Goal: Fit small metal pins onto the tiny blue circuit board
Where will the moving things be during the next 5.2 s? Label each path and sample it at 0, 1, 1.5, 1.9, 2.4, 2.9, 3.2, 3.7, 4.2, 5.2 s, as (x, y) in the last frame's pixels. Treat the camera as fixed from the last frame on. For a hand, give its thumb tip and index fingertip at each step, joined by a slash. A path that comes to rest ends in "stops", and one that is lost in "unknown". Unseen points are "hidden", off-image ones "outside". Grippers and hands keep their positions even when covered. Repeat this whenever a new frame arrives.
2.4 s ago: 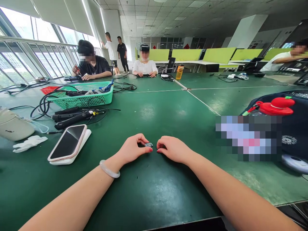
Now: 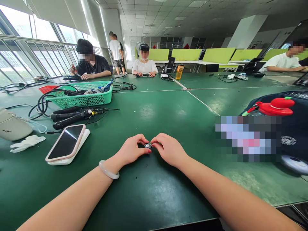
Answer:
tiny blue circuit board: (148, 146) hidden hidden hidden hidden hidden hidden (152, 134) (143, 137) (151, 138)
left hand: (151, 151)/(148, 145) (137, 139)/(141, 136) (118, 133)/(122, 129) (99, 135)/(105, 133) (104, 136)/(107, 133) (110, 127)/(113, 125) (138, 130)/(141, 129) (152, 128)/(154, 125) (145, 132)/(146, 131) (151, 142)/(153, 135)

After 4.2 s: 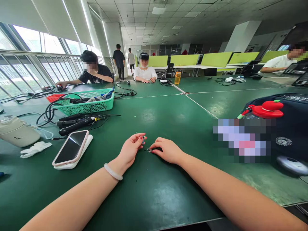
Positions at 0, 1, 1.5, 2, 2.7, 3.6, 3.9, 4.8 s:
tiny blue circuit board: (143, 141) (151, 142) (151, 143) (152, 143) (152, 144) (152, 144) (151, 143) (149, 143)
left hand: (145, 136)/(145, 135) (151, 146)/(153, 139) (150, 146)/(154, 140) (152, 147)/(154, 140) (153, 148)/(155, 141) (153, 147)/(155, 141) (152, 147)/(155, 140) (150, 146)/(149, 141)
right hand: (153, 151)/(150, 150) (155, 143)/(153, 144) (155, 142)/(153, 145) (156, 142)/(154, 144) (155, 142)/(154, 144) (155, 142)/(155, 144) (155, 142)/(155, 145) (156, 148)/(155, 150)

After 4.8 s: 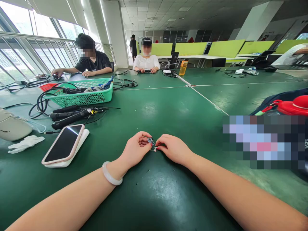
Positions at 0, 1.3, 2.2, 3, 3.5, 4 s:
tiny blue circuit board: (151, 141) (152, 144) (149, 143) (151, 148) stops
left hand: (152, 145)/(151, 139) (155, 149)/(154, 141) (151, 148)/(149, 143) (154, 152)/(153, 146) stops

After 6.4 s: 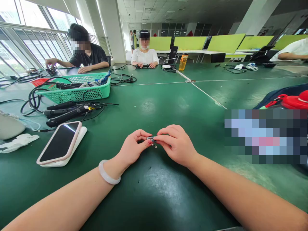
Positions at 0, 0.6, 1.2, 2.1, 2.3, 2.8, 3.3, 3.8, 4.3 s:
tiny blue circuit board: (150, 139) (151, 138) (152, 138) (154, 142) stops
small metal pins: (155, 146) (155, 146) (156, 153) (161, 141) (162, 138) hidden hidden hidden hidden
left hand: (153, 140)/(151, 138) (154, 141)/(151, 137) (154, 141)/(151, 138) (156, 147)/(153, 141) (156, 148)/(153, 142) (157, 149)/(154, 144) (156, 149)/(154, 143) (155, 144)/(153, 139) (154, 139)/(157, 135)
right hand: (158, 140)/(154, 139) (155, 147)/(157, 149) (158, 150)/(158, 153) (162, 142)/(163, 145) (167, 136)/(167, 140) (160, 140)/(158, 143) (159, 140)/(159, 145) (158, 142)/(156, 140) (153, 145)/(157, 144)

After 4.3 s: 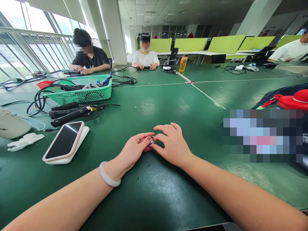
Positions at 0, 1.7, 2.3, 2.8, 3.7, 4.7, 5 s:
tiny blue circuit board: (152, 141) hidden hidden (144, 141) hidden (150, 140) (149, 142)
left hand: (153, 137)/(156, 134) (102, 131)/(104, 129) (106, 125)/(106, 125) (147, 140)/(147, 146) (146, 135)/(150, 138) (151, 146)/(156, 136) (149, 147)/(155, 136)
right hand: (152, 143)/(155, 143) (161, 134)/(159, 137) (159, 136)/(158, 139) (156, 139)/(152, 138) (153, 144)/(152, 145) (154, 142)/(152, 140) (153, 144)/(153, 140)

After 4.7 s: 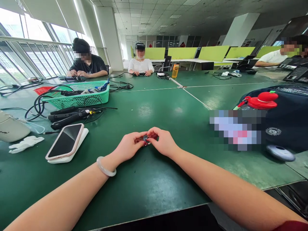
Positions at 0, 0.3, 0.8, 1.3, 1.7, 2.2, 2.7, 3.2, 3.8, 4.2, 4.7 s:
left hand: (147, 143)/(150, 134) (145, 144)/(150, 134) (144, 141)/(146, 136) (145, 140)/(146, 135) (148, 144)/(149, 139) (148, 147)/(148, 143) (143, 140)/(143, 135) (145, 142)/(145, 139) stops
right hand: (149, 139)/(148, 137) (148, 141)/(148, 138) (152, 142)/(151, 144) (152, 141)/(154, 143) (150, 140)/(149, 142) (149, 142)/(148, 144) (148, 147)/(148, 147) (149, 141)/(149, 144) (150, 140)/(148, 143) (149, 152)/(151, 151) (149, 147)/(151, 149)

